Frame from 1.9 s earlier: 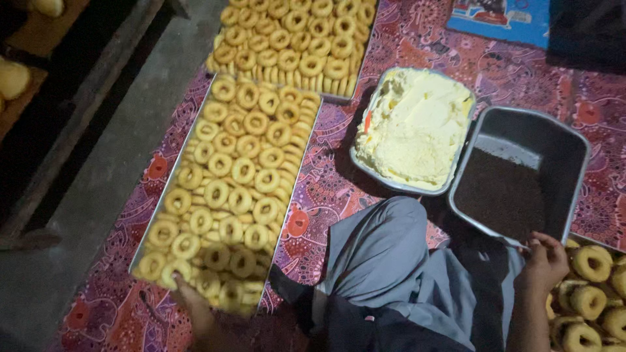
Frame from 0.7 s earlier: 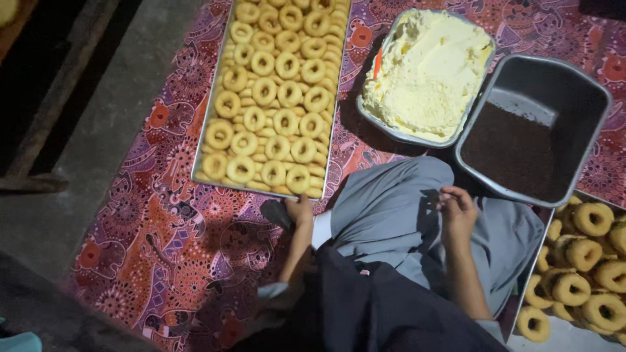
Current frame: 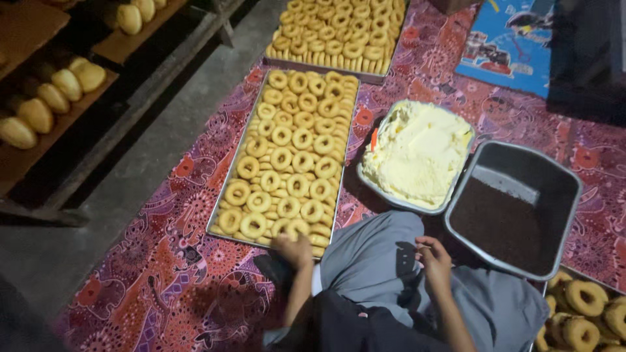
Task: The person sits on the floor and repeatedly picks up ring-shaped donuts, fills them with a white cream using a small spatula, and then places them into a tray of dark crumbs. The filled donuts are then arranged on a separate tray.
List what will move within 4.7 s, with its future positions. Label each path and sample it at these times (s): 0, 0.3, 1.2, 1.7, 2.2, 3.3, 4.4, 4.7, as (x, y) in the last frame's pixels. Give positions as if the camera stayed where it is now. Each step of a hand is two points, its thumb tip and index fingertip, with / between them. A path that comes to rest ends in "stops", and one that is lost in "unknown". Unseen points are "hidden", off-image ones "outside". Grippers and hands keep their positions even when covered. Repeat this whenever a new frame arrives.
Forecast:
ring donut: (297, 231) (298, 228) (415, 191) (404, 200) (399, 212) (502, 249) outside outside
ring donut: (282, 230) (281, 235) (364, 236) (375, 231) (382, 226) (470, 228) outside hidden
left hand: (297, 227)/(281, 234) (303, 226)/(279, 227) (351, 225)/(364, 224) (360, 221)/(375, 218) (377, 218)/(388, 210) (470, 232)/(469, 229) (473, 204)/(469, 186) (409, 234)/(408, 222)
right hand: (421, 246)/(417, 240) (406, 239)/(402, 233) (407, 211)/(406, 199) (401, 219)/(399, 207) (409, 229)/(407, 215) (499, 249)/(503, 244) outside outside

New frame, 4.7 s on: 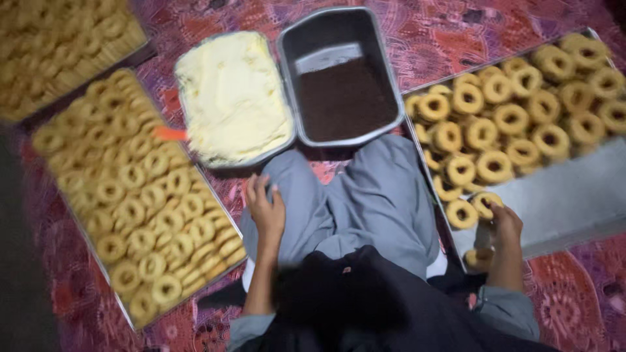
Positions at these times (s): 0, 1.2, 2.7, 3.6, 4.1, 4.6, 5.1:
metal tray of filled donuts: (523, 147) (523, 147) (523, 147) (523, 147) (523, 147) (516, 132) (516, 105)
ring donut: (486, 204) (449, 151) stops
ring donut: hidden (233, 214) (315, 131) (350, 103) (494, 227) (436, 186) (436, 186)
ring donut: hidden (243, 217) (295, 149) (343, 113) (488, 233) hidden hidden
left hand: (274, 188)/(265, 178) (227, 216)/(233, 203) (279, 150)/(288, 141) (326, 112)/(333, 109) (295, 122)/(297, 117) (276, 131)/(277, 126) (245, 165)/(244, 159)
right hand: (493, 196)/(491, 196) (240, 212)/(233, 204) (321, 139)/(318, 128) (354, 101)/(353, 94) (491, 225)/(496, 213) (542, 209)/(562, 215) (509, 184)/(526, 177)

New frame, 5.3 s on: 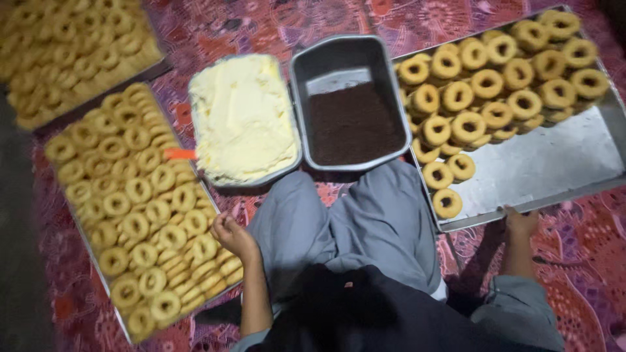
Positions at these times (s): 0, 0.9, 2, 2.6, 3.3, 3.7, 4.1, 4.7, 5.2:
metal tray of filled donuts: (514, 119) (491, 134) stops
ring donut: hidden (177, 241) (241, 176) (262, 172) (350, 136) (385, 142) (469, 196) (458, 206) (458, 206)
ring donut: hidden (161, 242) (247, 214) (259, 202) (336, 147) (379, 148) (466, 204) hidden hidden
ring donut: hidden hidden hidden hidden hidden hidden hidden (203, 224) (256, 220)
left hand: (229, 219)/(228, 216) (175, 239)/(155, 251) (230, 218)/(240, 204) (241, 204)/(253, 188) (328, 148)/(337, 143) (345, 147)/(338, 141) (233, 224)/(229, 219) (199, 222)/(184, 226) (234, 232)/(221, 228)
right hand: (505, 200)/(524, 191) (350, 189)/(354, 175) (242, 200)/(235, 192) (259, 201)/(252, 188) (356, 146)/(355, 133) (380, 164)/(388, 144) (472, 195)/(472, 189) (469, 192)/(483, 180) (276, 219)/(275, 200)

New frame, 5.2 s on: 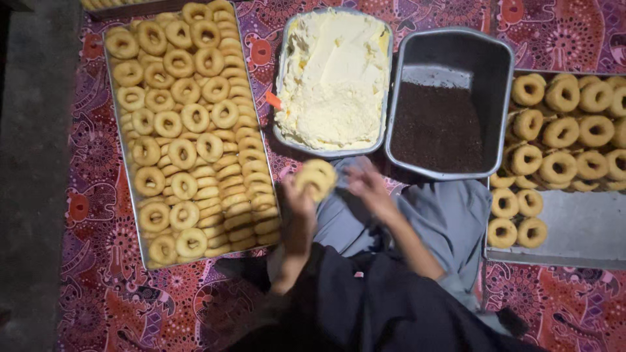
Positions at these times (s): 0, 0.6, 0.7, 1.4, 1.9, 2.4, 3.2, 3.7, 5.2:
ring donut: (320, 175) (320, 175) (333, 160) (342, 151) (440, 139) (442, 127) (550, 200) stops
ring donut: (309, 184) (312, 178) (311, 176) (325, 160) (427, 134) (447, 132) hidden hidden hidden
ring donut: hidden hidden hidden hidden hidden hidden hidden (199, 119) (342, 146)
ring donut: hidden hidden hidden hidden hidden hidden hidden (185, 120) (321, 159)
left hand: (310, 183)/(298, 174) (297, 170)/(311, 164) (294, 168)/(308, 161) (310, 157)/(327, 146) (425, 136)/(423, 130) (430, 129)/(444, 124) (211, 162)/(208, 167) (193, 118)/(164, 132) (304, 156)/(320, 143)
right hand: (356, 183)/(356, 164) (329, 196)/(326, 178) (334, 178)/(328, 164) (345, 175)/(339, 166) (449, 142)/(452, 136) (474, 125)/(493, 110) (566, 194)/(586, 201) (551, 186)/(577, 177) (346, 166)/(338, 155)

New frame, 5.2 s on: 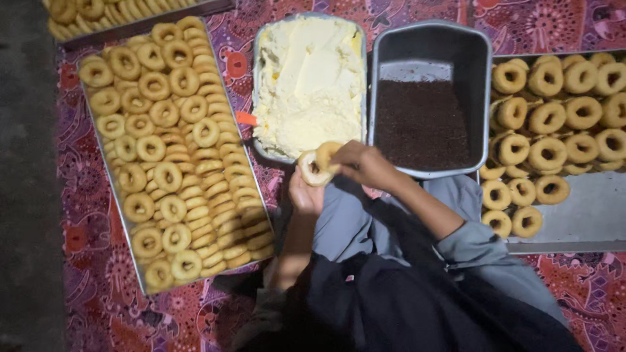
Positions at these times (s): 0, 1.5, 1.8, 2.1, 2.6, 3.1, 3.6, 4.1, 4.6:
ring donut: (330, 156) (512, 133) (571, 216) (544, 218) stops
ring donut: (313, 168) (488, 145) (555, 225) hidden hidden hidden hidden hidden hidden
ring donut: hidden hidden hidden (183, 262) (188, 262) (256, 227) (311, 147) (324, 128) (322, 157)
ring donut: hidden hidden hidden (159, 272) (160, 287) (246, 233) (300, 187) (304, 173) (310, 159)
left hand: (295, 168)/(310, 153) (414, 129)/(405, 109) (309, 170)/(309, 162) (194, 249)/(191, 251) (192, 259)/(179, 274) (259, 223)/(235, 220) (280, 178)/(299, 169) (286, 171)/(300, 159) (296, 161)/(310, 147)
right hand: (337, 175)/(328, 165) (485, 160)/(498, 145) (575, 213)/(576, 209) (543, 204)/(563, 202) (527, 196)/(547, 184) (364, 198)/(365, 179) (317, 162)/(316, 149) (319, 155)/(317, 143) (336, 167)/(334, 158)

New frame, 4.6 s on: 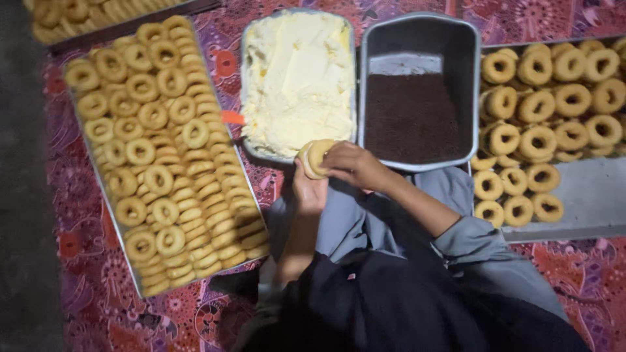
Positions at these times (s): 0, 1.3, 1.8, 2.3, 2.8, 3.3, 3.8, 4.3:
ring donut: (322, 156) (567, 157) (567, 178) stops
ring donut: (309, 159) (563, 163) hidden hidden hidden hidden hidden hidden
ring donut: hidden hidden (169, 239) (170, 249) (190, 224) (288, 184) (285, 147) (292, 172)
ring donut: hidden hidden hidden hidden (189, 228) (287, 189) (288, 182) (294, 176)
left hand: (296, 161)/(308, 147) (377, 130)/(369, 114) (232, 214)/(230, 212) (167, 245)/(164, 264) (205, 222)/(184, 222) (269, 185)/(282, 175) (266, 181)/(283, 167) (278, 172)/(293, 158)
right hand: (335, 166)/(333, 157) (569, 160)/(573, 165) (572, 172)/(590, 172) (558, 180)/(586, 165) (416, 168)/(422, 158) (299, 192)/(294, 174) (296, 169)/(288, 159) (313, 182)/(303, 172)

